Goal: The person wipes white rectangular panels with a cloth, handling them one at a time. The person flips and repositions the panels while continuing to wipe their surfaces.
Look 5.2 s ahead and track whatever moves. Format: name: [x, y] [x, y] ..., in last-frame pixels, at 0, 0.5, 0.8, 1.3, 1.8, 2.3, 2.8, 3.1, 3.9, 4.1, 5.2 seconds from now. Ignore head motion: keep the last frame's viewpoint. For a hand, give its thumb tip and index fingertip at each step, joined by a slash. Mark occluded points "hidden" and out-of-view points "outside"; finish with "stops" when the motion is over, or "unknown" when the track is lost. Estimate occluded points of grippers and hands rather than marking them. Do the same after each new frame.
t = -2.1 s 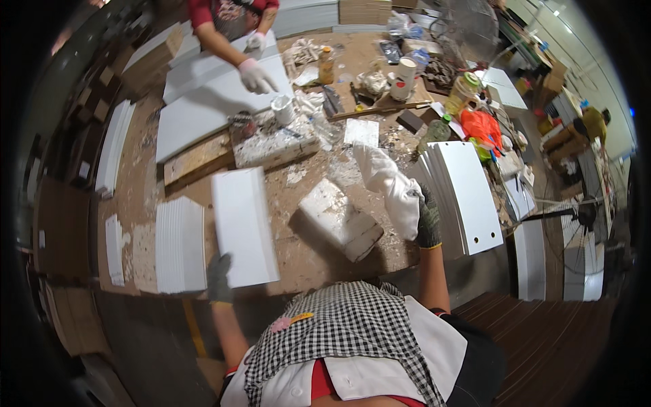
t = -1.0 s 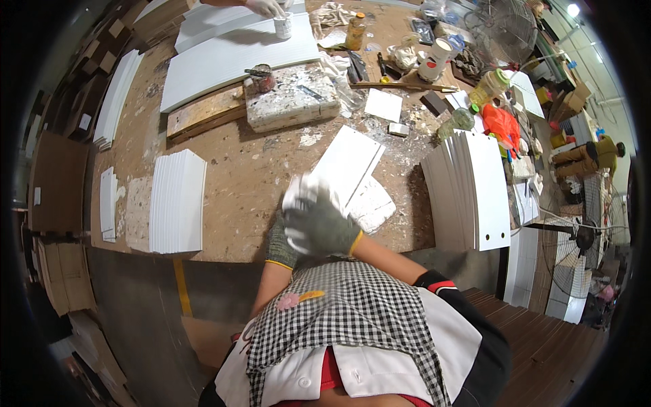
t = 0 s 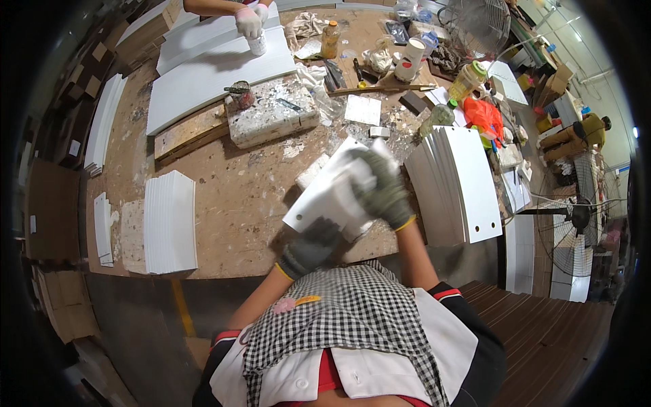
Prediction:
white rectangular panel with holes: [328, 188] [340, 192] [339, 187] [350, 182] [306, 185] [461, 159] [478, 176] [482, 184] stops
white rectangular panel with holes: [180, 222] [180, 222] [180, 222] [180, 222] [180, 222] [180, 222] [173, 223] [166, 222] [338, 201] [331, 207] [335, 191]
white wiping cloth: [363, 185] [366, 132] [331, 217] [336, 203] [378, 169] [387, 171] [387, 171] [374, 167] [347, 206] [341, 182] [314, 216]
left hand: [333, 247]/[339, 229] [315, 239]/[309, 218] [279, 222]/[305, 218] [313, 229]/[307, 219] [266, 214]/[269, 214] [249, 201]/[233, 178] [182, 247]/[168, 240] [183, 241]/[174, 239] [309, 225]/[311, 213] [304, 224]/[302, 215] [290, 229]/[306, 229]
right hand: [350, 179]/[351, 161] [367, 113]/[375, 104] [309, 257]/[301, 241] [316, 230]/[311, 199] [378, 169]/[389, 162] [505, 183]/[506, 173] [494, 176]/[498, 169] [365, 184]/[370, 176] [336, 215]/[338, 191] [305, 198]/[308, 173] [294, 248]/[297, 219]

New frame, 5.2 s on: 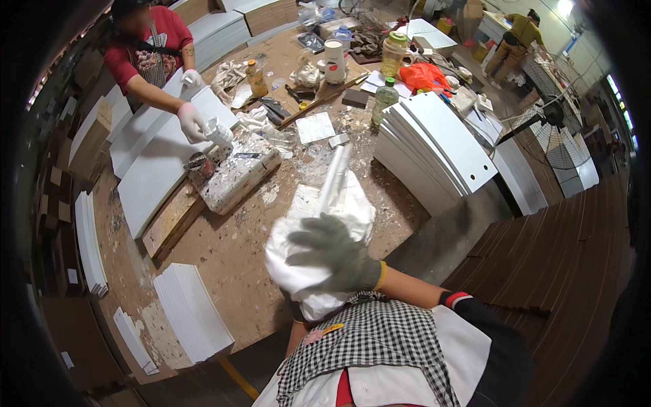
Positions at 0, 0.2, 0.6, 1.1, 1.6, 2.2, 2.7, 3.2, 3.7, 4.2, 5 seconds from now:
white rectangular panel with holes: [323, 214] [322, 225] [323, 219] [327, 221] [329, 218] [325, 221] [307, 230] stops
white wiping cloth: [315, 244] [341, 197] [351, 233] [304, 156] [361, 202] [354, 162] [367, 170] stops
small metal scraper blade: [245, 156] [245, 156] [245, 156] [245, 156] [245, 156] [245, 156] [245, 156] [249, 159] [253, 162] [296, 189] [292, 203]
left hand: [301, 266]/[315, 259] [303, 268]/[294, 260] [348, 266]/[349, 253] [326, 269]/[317, 255] [308, 261]/[312, 250] [315, 273]/[304, 269] [303, 283]/[298, 270] [301, 272]/[294, 262] [306, 269]/[299, 260] [311, 265]/[305, 263] [303, 263]/[301, 259]
right hand: [313, 281]/[302, 254] [329, 186]/[326, 172] [346, 236]/[338, 209] [302, 143]/[304, 133] [368, 232]/[358, 219] [346, 155]/[348, 137] [250, 158]/[253, 156] [250, 153]/[251, 151] [257, 166]/[257, 161] [300, 192]/[297, 184] [295, 200]/[292, 195]

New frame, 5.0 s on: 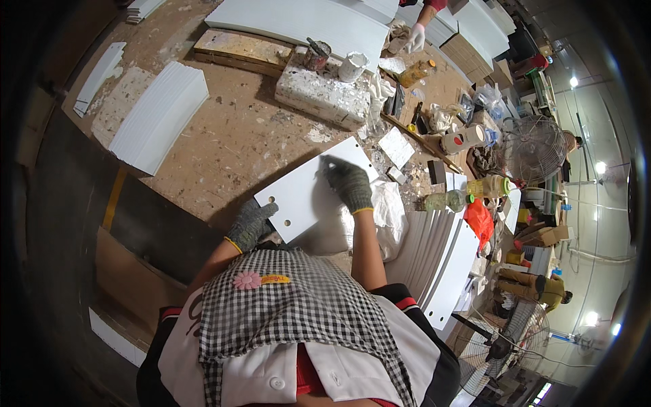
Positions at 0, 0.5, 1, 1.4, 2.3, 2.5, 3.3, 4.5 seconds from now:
white rectangular panel with holes: [313, 189] [311, 190] [311, 190] [311, 189] [315, 190] [315, 189] [315, 190] [332, 198]
white wiping cloth: [387, 218] [387, 218] [387, 218] [387, 218] [387, 218] [387, 218] [387, 218] [389, 187]
small metal scraper blade: [325, 163] [339, 155] [352, 149] [333, 159] [326, 164] [315, 168] [353, 102] [353, 104]
left hand: [275, 204]/[275, 199] [276, 206]/[275, 200] [276, 206]/[276, 200] [276, 207]/[275, 200] [277, 209]/[276, 198] [277, 207]/[277, 199] [274, 210]/[277, 204] [278, 225]/[271, 213]
right hand: [330, 164]/[331, 158] [340, 161]/[343, 156] [345, 151]/[351, 148] [335, 162]/[339, 157] [327, 170]/[328, 163] [322, 174]/[320, 166] [351, 104]/[357, 101] [407, 174]/[408, 174]

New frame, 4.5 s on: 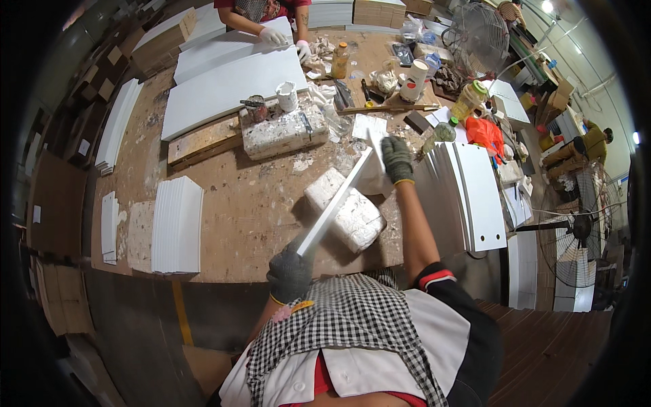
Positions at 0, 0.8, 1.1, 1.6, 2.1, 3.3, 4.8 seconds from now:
white rectangular panel with holes: [336, 201] [312, 206] [362, 180] [496, 199] [483, 196] [475, 193] [480, 185]
white rectangular panel with holes: [184, 225] [184, 225] [184, 225] [184, 225] [184, 225] [184, 225] [169, 223]
white wiping cloth: [377, 163] [379, 184] [393, 187] [393, 187] [393, 187] [393, 187] [366, 167]
left hand: [308, 248]/[298, 242] [285, 236]/[283, 232] [322, 241]/[319, 226] [381, 216]/[384, 200] [460, 149]/[447, 136] [447, 143]/[448, 140] [196, 251]/[190, 253]
right hand: [385, 142]/[387, 142] [375, 179]/[379, 172] [388, 194]/[385, 187] [519, 190]/[521, 185] [517, 235]/[521, 231] [490, 240]/[497, 229] [382, 166]/[388, 149]

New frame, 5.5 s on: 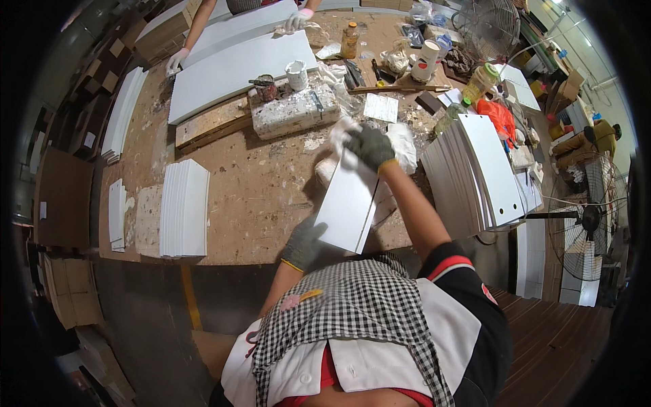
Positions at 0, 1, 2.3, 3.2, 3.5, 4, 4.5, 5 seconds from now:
white rectangular panel with holes: [349, 200] [337, 194] [347, 191] [336, 189] [345, 194] [347, 195] [349, 190] [349, 190]
white wiping cloth: [378, 148] [347, 189] [353, 194] [404, 173] [402, 167] stops
small metal scraper blade: [314, 100] [314, 100] [314, 100] [314, 100] [315, 98] [345, 139] [355, 153] [352, 156]
left hand: [323, 231]/[325, 217] [337, 196]/[326, 174] [315, 219]/[319, 212] [311, 216]/[309, 210] [320, 215]/[324, 215] [320, 231]/[318, 219] [327, 235]/[318, 216] [327, 233]/[318, 216]
right hand: [345, 145]/[352, 135] [336, 182]/[331, 167] [328, 222]/[324, 197] [394, 149]/[397, 141] [318, 100]/[325, 97] [353, 142]/[351, 133] [363, 164]/[360, 153] [360, 172]/[354, 160]

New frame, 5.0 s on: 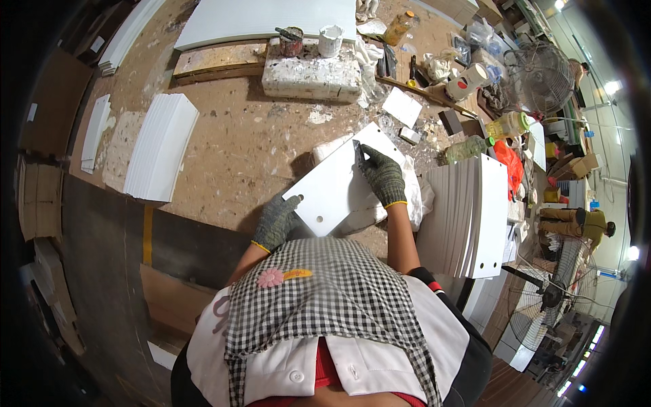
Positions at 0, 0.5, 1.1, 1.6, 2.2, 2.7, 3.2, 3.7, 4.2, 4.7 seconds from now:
white rectangular panel with holes: [340, 180] [340, 180] [339, 179] [342, 178] [343, 179] [344, 178] [337, 186] [340, 174] [348, 164] [346, 173]
white wiping cloth: [412, 191] [412, 191] [412, 191] [412, 191] [412, 191] [412, 191] [412, 191] [400, 188] [374, 189] [422, 152]
small metal scraper blade: [357, 150] [352, 152] [371, 138] [328, 172] [344, 159] [319, 177] [341, 104] [340, 73] stops
left hand: [302, 217]/[299, 195] [299, 222]/[299, 196] [298, 199]/[301, 195] [296, 219]/[300, 196] [297, 223]/[302, 196] [299, 224]/[302, 198] [300, 213]/[298, 200] [297, 196]/[300, 191] [308, 210]/[302, 194] [301, 214]/[293, 200]
right hand: [358, 168]/[357, 152] [354, 173]/[353, 155] [369, 147]/[370, 140] [344, 179]/[340, 168] [353, 169]/[352, 155] [335, 188]/[331, 172] [345, 116]/[347, 105] [398, 130]/[398, 123] [360, 196]/[362, 173] [434, 136]/[431, 130]

